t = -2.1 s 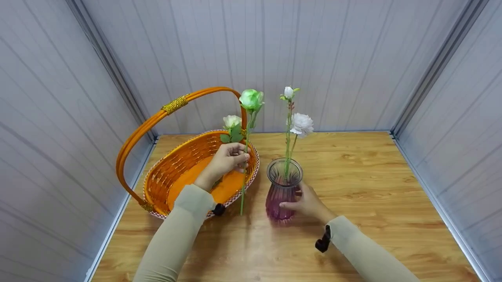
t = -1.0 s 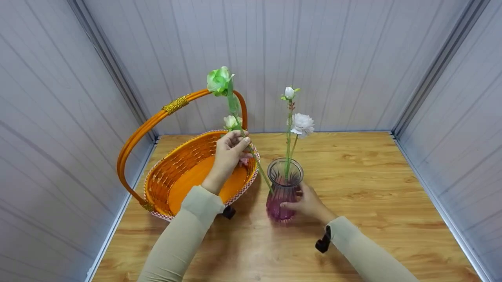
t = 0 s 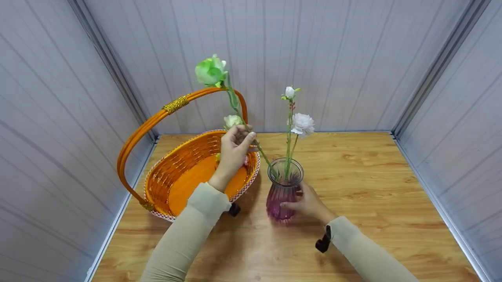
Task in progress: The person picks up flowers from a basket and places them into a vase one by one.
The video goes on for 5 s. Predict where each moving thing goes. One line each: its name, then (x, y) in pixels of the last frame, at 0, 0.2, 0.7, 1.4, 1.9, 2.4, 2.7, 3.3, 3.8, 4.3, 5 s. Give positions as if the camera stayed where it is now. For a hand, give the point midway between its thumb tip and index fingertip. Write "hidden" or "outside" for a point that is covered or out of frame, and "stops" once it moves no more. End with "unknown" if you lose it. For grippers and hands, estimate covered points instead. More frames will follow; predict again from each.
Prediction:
green rose: (235, 105) (242, 108) (256, 113) (268, 117) (273, 123) (277, 130) (277, 134) (279, 146) stops
left hand: (251, 129) (257, 133) (266, 137) (271, 138) (276, 143) (279, 151) (278, 155) (265, 157) (250, 155) (239, 152) (227, 149)

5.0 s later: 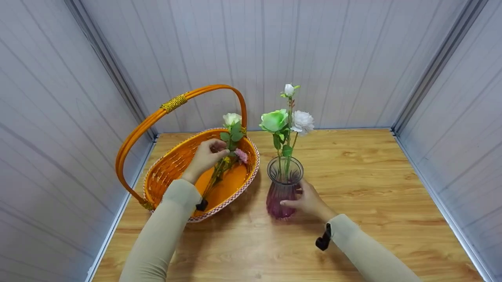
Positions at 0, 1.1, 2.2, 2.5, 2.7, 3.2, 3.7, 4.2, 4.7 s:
cream rose: (231, 142) (231, 142) (231, 142) (231, 142) (230, 142) (227, 143) (223, 135) (219, 128) (212, 130)
left hand: (226, 147) (220, 155) (216, 167) (215, 170) (214, 171) (213, 169) (213, 163) (215, 158) (217, 154)

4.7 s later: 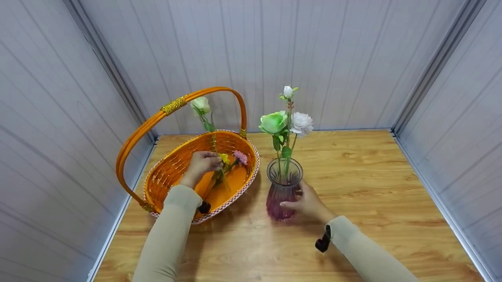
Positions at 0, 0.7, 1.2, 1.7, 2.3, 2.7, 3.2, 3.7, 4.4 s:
cream rose: (212, 132) (207, 135) (209, 136) (210, 138) (212, 145) (209, 154) (210, 158) (210, 157) (199, 140)
left hand: (217, 155) (219, 152) (222, 152) (225, 153) (232, 162) (237, 169) (239, 174) (239, 175) (231, 159)

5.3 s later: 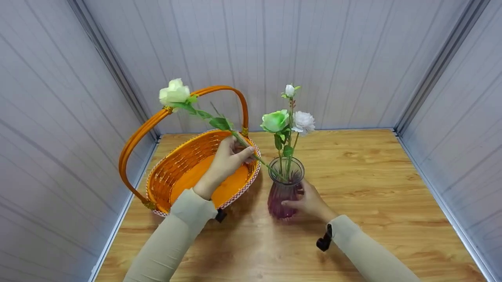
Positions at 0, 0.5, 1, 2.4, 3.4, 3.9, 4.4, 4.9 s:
cream rose: (221, 124) (244, 118) (251, 123) (266, 145) stops
left hand: (251, 146) (265, 148) (268, 149) (255, 164) (229, 156) (219, 157) (213, 165) (208, 178)

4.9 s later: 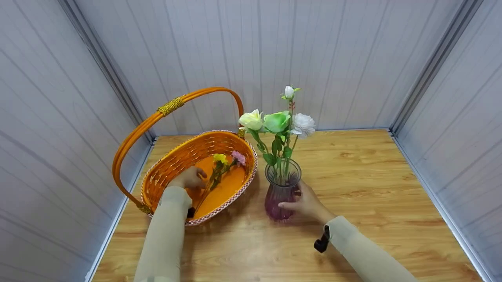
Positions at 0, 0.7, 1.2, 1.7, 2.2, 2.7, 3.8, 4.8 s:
yellow carnation: (215, 172) (215, 172) (213, 169) (211, 156) (210, 151) (210, 150) (226, 146) (224, 133)
left hand: (204, 180) (205, 188) (204, 186) (207, 171) (208, 166) (210, 165) (228, 163) (236, 150)

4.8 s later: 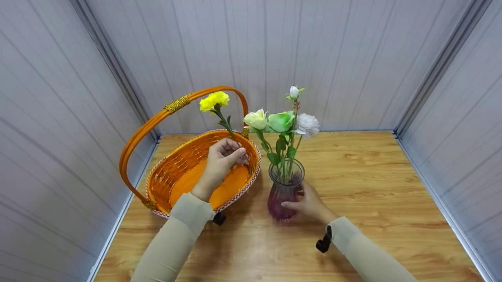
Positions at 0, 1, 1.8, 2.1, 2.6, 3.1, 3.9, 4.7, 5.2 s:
yellow carnation: (230, 132) (251, 137) (277, 142) (289, 144) (299, 149) (297, 154) (291, 176) stops
left hand: (241, 149) (262, 152) (279, 157) (286, 158) (291, 163) (290, 165) (273, 166) (251, 160) (239, 159)

